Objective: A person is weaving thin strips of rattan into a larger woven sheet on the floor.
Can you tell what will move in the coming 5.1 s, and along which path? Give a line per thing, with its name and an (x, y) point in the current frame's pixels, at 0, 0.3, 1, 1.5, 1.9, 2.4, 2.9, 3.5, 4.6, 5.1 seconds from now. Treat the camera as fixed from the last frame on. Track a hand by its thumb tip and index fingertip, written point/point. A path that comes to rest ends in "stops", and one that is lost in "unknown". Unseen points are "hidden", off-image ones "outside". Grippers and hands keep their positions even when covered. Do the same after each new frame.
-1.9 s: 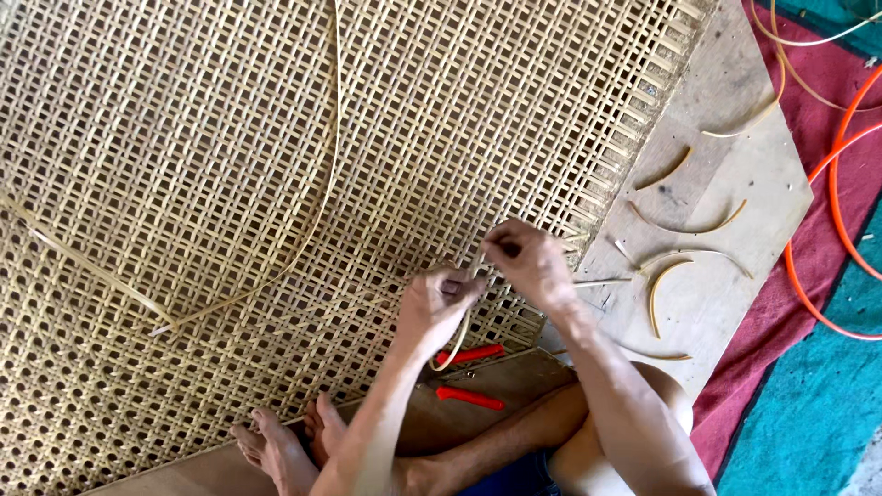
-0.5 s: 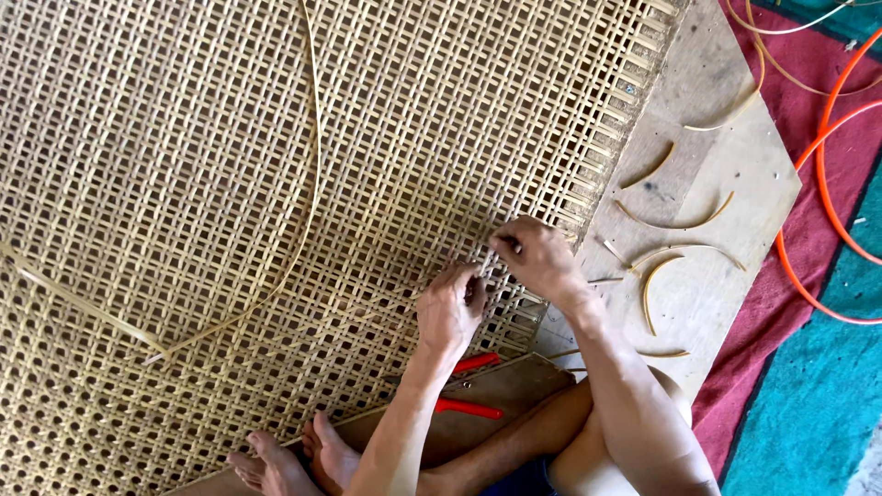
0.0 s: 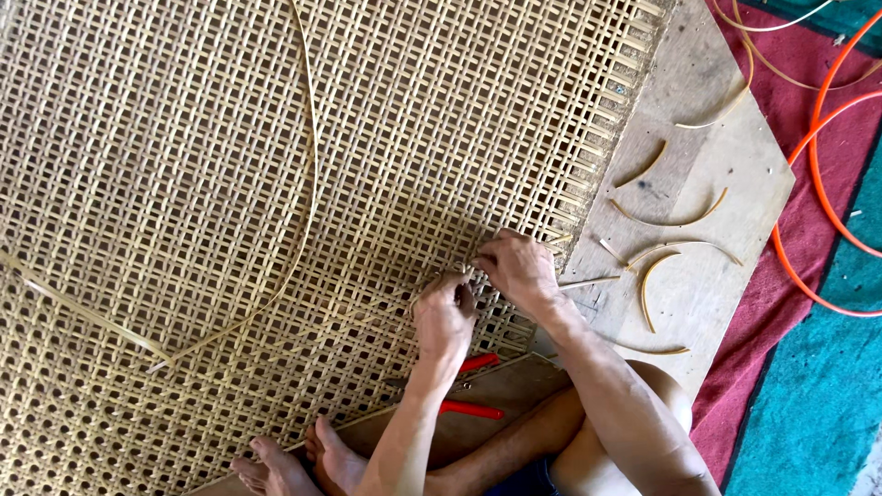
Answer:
thin rattan strip: (467, 270) (483, 254) (507, 241) (606, 213) (500, 254) (487, 280) (497, 264) (616, 207) (518, 261) (562, 216)
left hand: (463, 289)/(470, 283) (473, 275)/(473, 264) (444, 276)/(443, 275) (501, 252)/(500, 227) (477, 284)/(475, 288) (487, 313)/(494, 319) (497, 284)/(501, 285) (519, 242)/(517, 228) (521, 282)/(529, 287) (516, 241)/(519, 237)
right hand: (479, 262)/(482, 259) (497, 238)/(501, 234) (584, 187)/(594, 185) (742, 168)/(752, 184) (536, 223)/(533, 220) (505, 251)/(507, 249) (511, 244)/(512, 240) (740, 167)/(748, 175) (533, 239)/(531, 236) (608, 193)/(615, 190)

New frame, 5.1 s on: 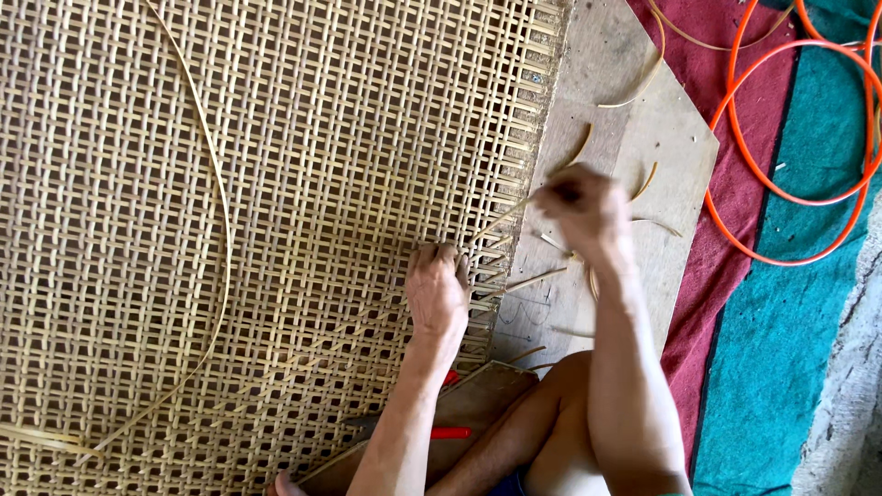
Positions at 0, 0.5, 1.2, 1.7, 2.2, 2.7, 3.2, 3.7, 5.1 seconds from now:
red-handled pliers: (438, 417) (438, 417) (438, 417) (438, 417) (438, 417) (438, 417) (391, 493) (484, 383) (351, 430)
thin rattan strip: (499, 223) (506, 234) (485, 264) (478, 250) (508, 213) (523, 218) (523, 218) (523, 218) hidden
left hand: (457, 256)/(459, 251) (492, 267)/(486, 271) (492, 288)/(496, 297) (467, 268)/(469, 269) (480, 240)/(480, 239) (298, 298)/(311, 282) outside (286, 490)/(281, 473) outside/(252, 493)
right hand: (540, 195)/(547, 190) (530, 206)/(529, 201) (494, 241)/(493, 230) (499, 235)/(497, 216) (532, 185)/(536, 184) (582, 173)/(625, 149) (390, 447)/(354, 431) (494, 303)/(505, 297) (383, 388)/(397, 341)

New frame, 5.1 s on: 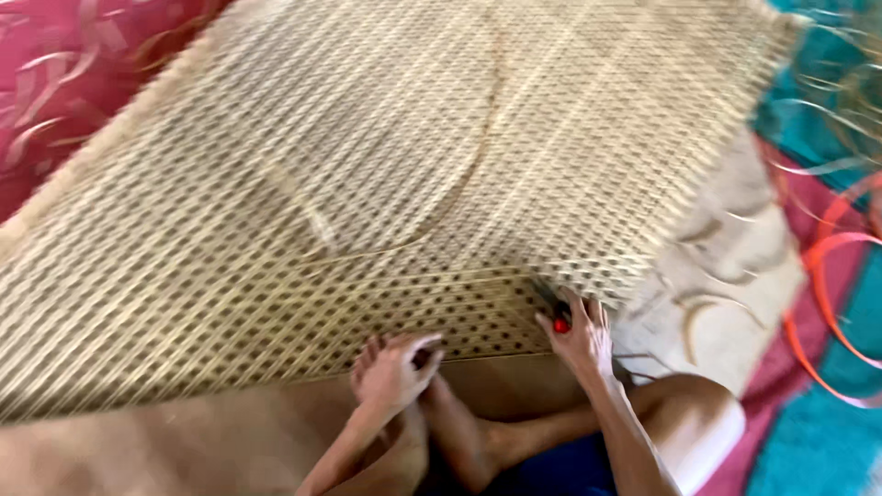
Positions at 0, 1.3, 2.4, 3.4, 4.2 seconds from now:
red-handled pliers: (555, 309) (480, 330) stops
long thin rattan strip: hidden (404, 289) (312, 290) (348, 270) (298, 291)
left hand: (439, 355)/(440, 336) (317, 313)/(313, 299) (308, 305)/(312, 301) (344, 278)/(340, 263) (310, 304)/(313, 299)
right hand: (542, 318)/(566, 290) (515, 260)/(512, 261) (324, 282)/(330, 281) (356, 272)/(358, 270) (336, 280)/(346, 278)

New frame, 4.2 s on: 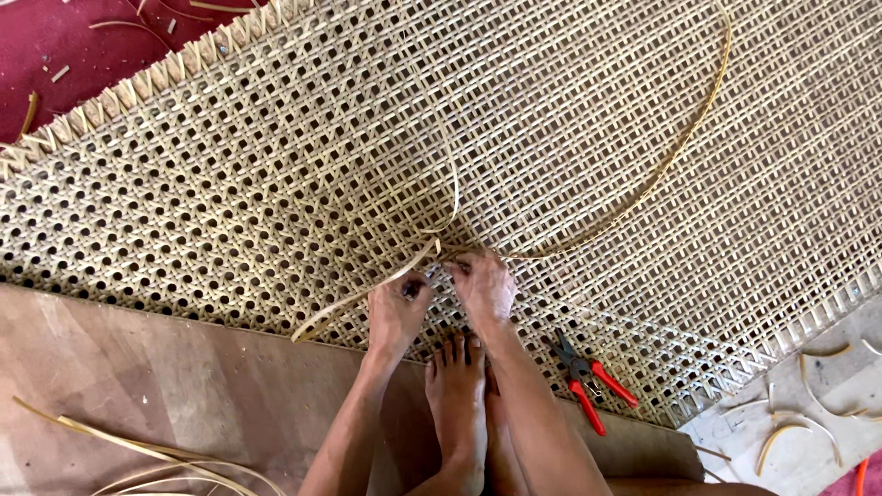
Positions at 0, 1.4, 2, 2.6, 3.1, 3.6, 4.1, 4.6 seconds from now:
long thin rattan strip: (411, 267) (548, 290) (449, 271) (506, 268) (427, 259) (616, 312) (657, 335) (510, 301)
left hand: (427, 292)/(431, 287) (520, 294)/(530, 281) (443, 293)/(445, 286) (452, 274)/(462, 266) (347, 250)/(352, 246) (423, 243)/(427, 238) (536, 305)/(538, 292) (471, 318)/(464, 318)
right hand: (447, 266)/(454, 265) (572, 288)/(573, 284) (467, 272)/(473, 271) (559, 270)/(561, 272) (553, 275)/(532, 273) (818, 363)/(798, 359) (489, 383)/(485, 371) (558, 337)/(555, 325)

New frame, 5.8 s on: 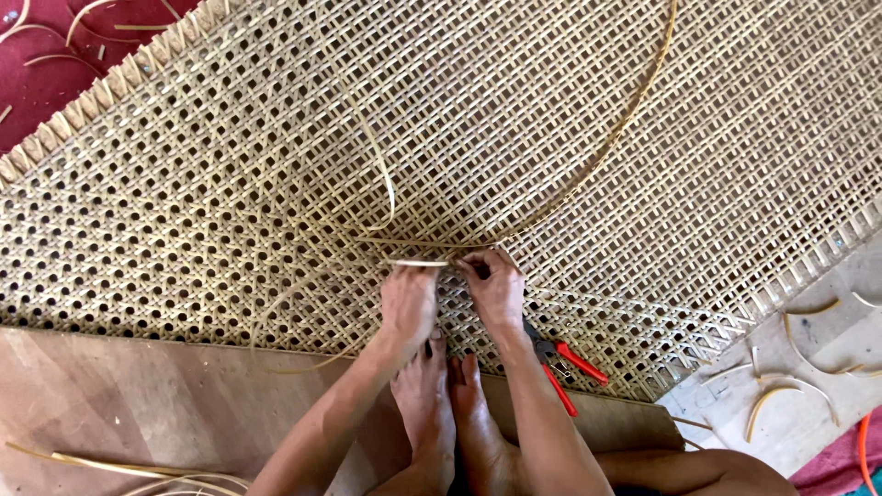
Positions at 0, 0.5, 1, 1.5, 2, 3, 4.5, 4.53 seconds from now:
long thin rattan strip: (425, 263) (436, 246) (436, 243) (428, 263) (557, 275) (516, 269) (630, 312) (648, 330)
left hand: (431, 285)/(439, 275) (464, 286)/(465, 282) (457, 284)/(459, 280) (386, 301)/(396, 298) (525, 294)/(530, 285) (489, 276)/(497, 271) (561, 295)/(563, 289) (564, 300)/(563, 297)
right hand: (459, 267)/(467, 265) (487, 266)/(489, 265) (473, 268)/(481, 265) (504, 265)/(505, 266) (588, 272)/(590, 271) (537, 264)/(539, 264) unknown

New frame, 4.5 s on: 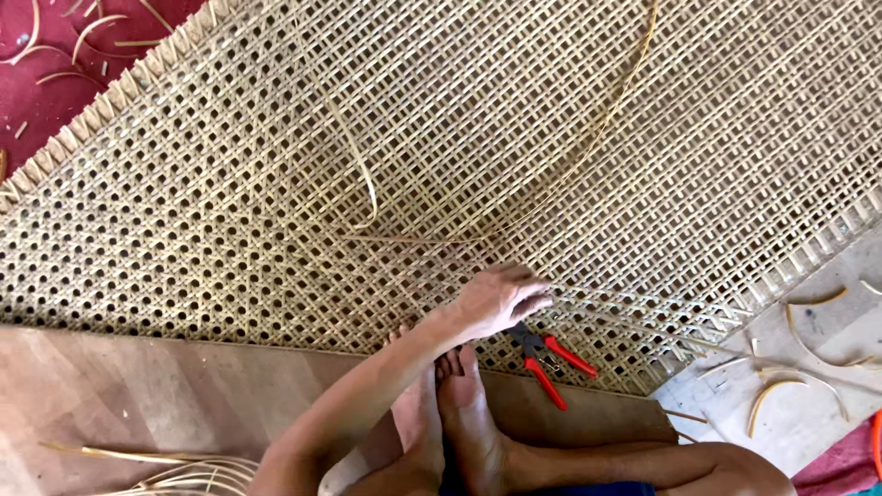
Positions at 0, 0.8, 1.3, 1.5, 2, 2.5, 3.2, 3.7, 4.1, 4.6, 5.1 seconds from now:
long thin rattan strip: (634, 324) (463, 262) (451, 266) (449, 269) (449, 274) (453, 271) (460, 259) (573, 286) (495, 257) (484, 255) (484, 257)
left hand: (541, 294)/(541, 291) (492, 294)/(497, 287) (483, 301)/(482, 302) (480, 304)/(479, 306) (478, 303)/(476, 305) (479, 304)/(478, 306) (484, 283)/(487, 282) (544, 291)/(551, 280) (508, 305)/(513, 300) (512, 308)/(520, 304) (509, 303)/(511, 297)
right hand: (848, 345)/(843, 341) (510, 276)/(513, 276) (498, 271)/(513, 270) (495, 278)/(510, 274) (500, 277)/(511, 278) (498, 280)/(511, 278) (504, 278)/(516, 270) (595, 286)/(599, 286) (527, 272)/(535, 274) (525, 276)/(538, 273) (525, 281)/(532, 278)

